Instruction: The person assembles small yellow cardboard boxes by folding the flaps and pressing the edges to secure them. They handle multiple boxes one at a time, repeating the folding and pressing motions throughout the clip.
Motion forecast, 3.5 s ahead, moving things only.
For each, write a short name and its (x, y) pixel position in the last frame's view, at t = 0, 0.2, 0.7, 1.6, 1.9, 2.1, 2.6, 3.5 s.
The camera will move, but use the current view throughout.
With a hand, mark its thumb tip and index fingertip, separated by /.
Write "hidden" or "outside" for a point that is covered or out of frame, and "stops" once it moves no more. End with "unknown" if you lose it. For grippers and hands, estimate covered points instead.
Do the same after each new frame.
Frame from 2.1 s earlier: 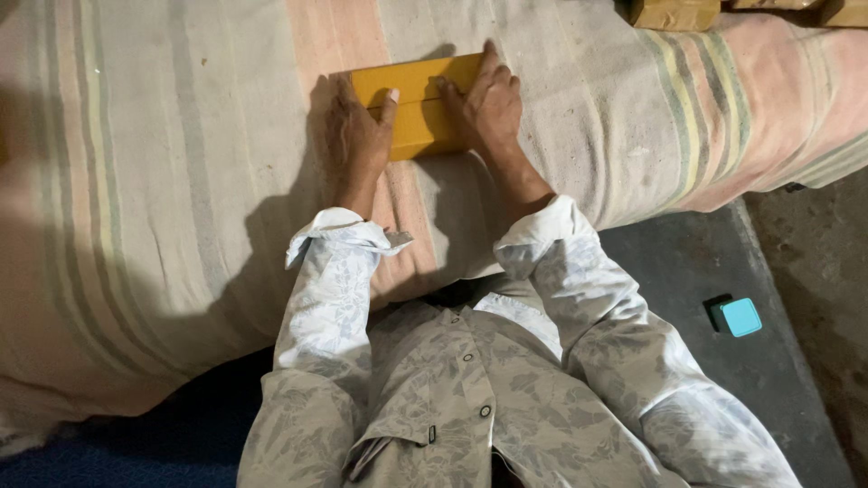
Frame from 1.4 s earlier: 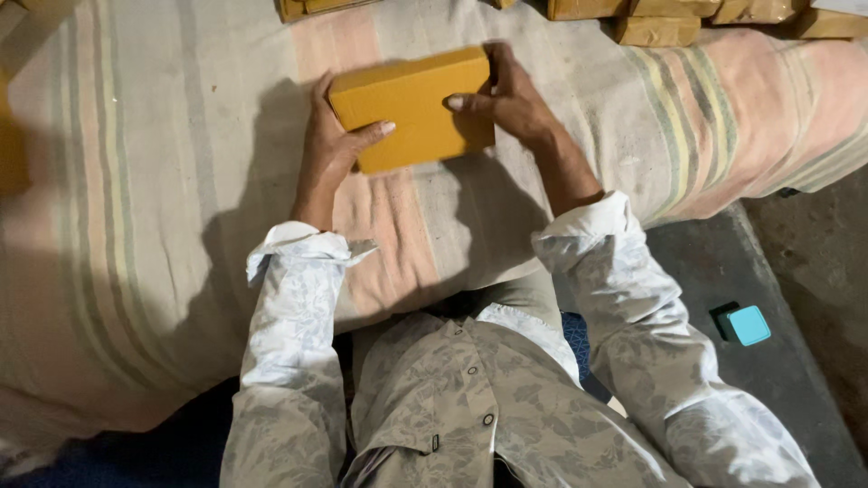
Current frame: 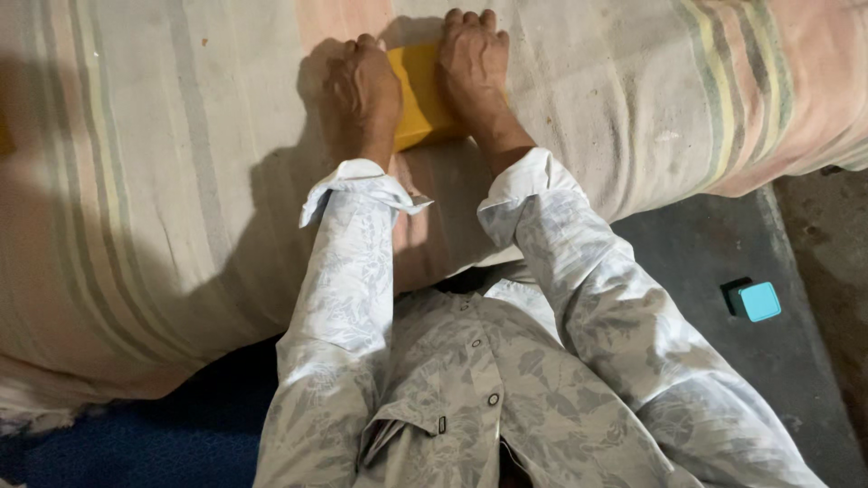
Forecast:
small yellow cardboard box: (420, 94) (426, 90) (421, 90) (417, 84) (419, 85) (421, 84) (431, 84) outside
left hand: (385, 45)/(371, 43) (396, 40)/(388, 33) (400, 48)/(390, 36) (410, 108)/(396, 71) (407, 100)/(378, 63) (424, 87)/(400, 48) (390, 74)/(351, 54) outside
right hand: (443, 28)/(452, 15) (419, 40)/(426, 29) (411, 54)/(431, 26) (436, 92)/(456, 41) (449, 81)/(480, 30) (441, 86)/(463, 36) (486, 84)/(500, 32) (479, 121)/(494, 69)

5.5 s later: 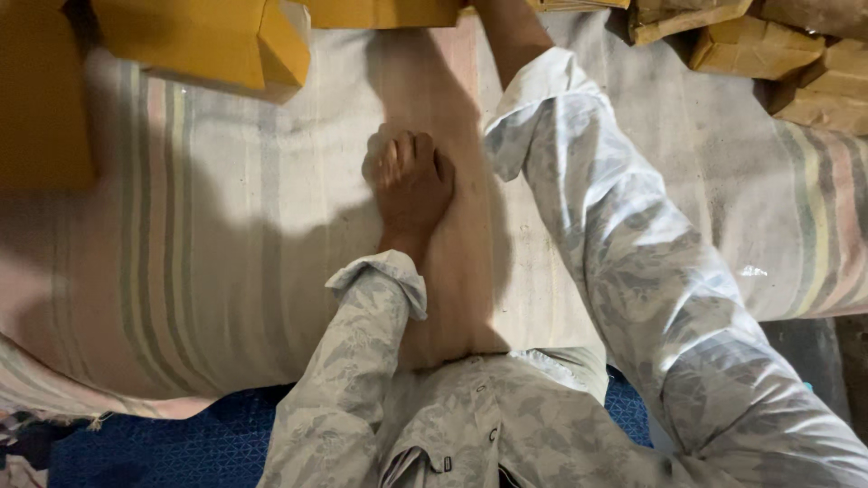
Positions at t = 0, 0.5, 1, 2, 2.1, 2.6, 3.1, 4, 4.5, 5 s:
small yellow cardboard box: (203, 41) (203, 41) (152, 45) outside outside stops
small yellow folding cardboard box: hidden (474, 47) (498, 62) (507, 74) (507, 72) (487, 117) (469, 131) (487, 157) (492, 148) (495, 147)
left hand: (438, 153)/(425, 147) (384, 100)/(346, 77) (211, 34)/outside outside (88, 182)/(14, 166) (313, 113)/(344, 95) (402, 143)/(380, 102) (446, 174)/(420, 130) (442, 119)/(417, 37) (436, 156)/(441, 108)

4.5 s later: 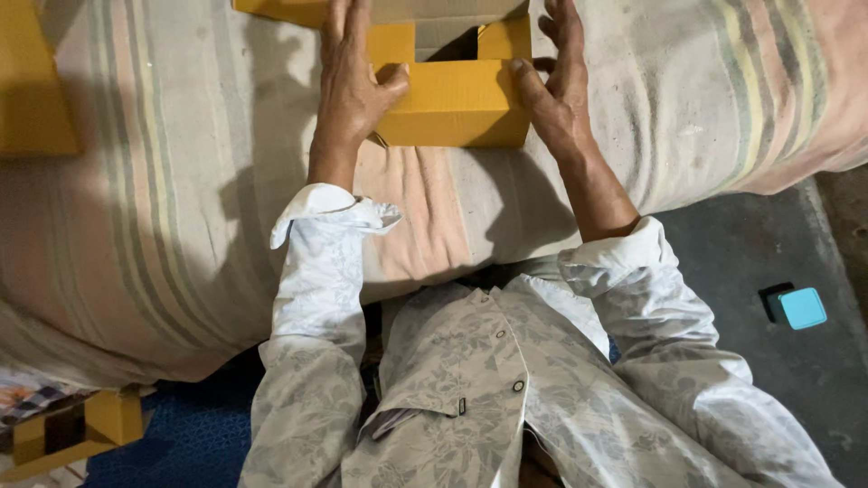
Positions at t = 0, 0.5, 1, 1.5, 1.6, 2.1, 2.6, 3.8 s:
small yellow folding cardboard box: (448, 84) (450, 81) (454, 88) (450, 93) (448, 92) (457, 100) (455, 100) (447, 97)
left hand: (398, 67)/outside (395, 98)/(392, 51) (412, 52)/(381, 12) (388, 71)/(366, 40) (380, 77)/(365, 45) (443, 51)/(418, 40) (420, 45)/(416, 42) (396, 54)/(393, 49)
right hand: (523, 66)/(557, 0) (398, 89)/(410, 36) (485, 55)/(511, 6) (419, 65)/(439, 21) (393, 75)/(405, 28) (456, 44)/(479, 14) (472, 55)/(484, 37) (413, 62)/(421, 50)

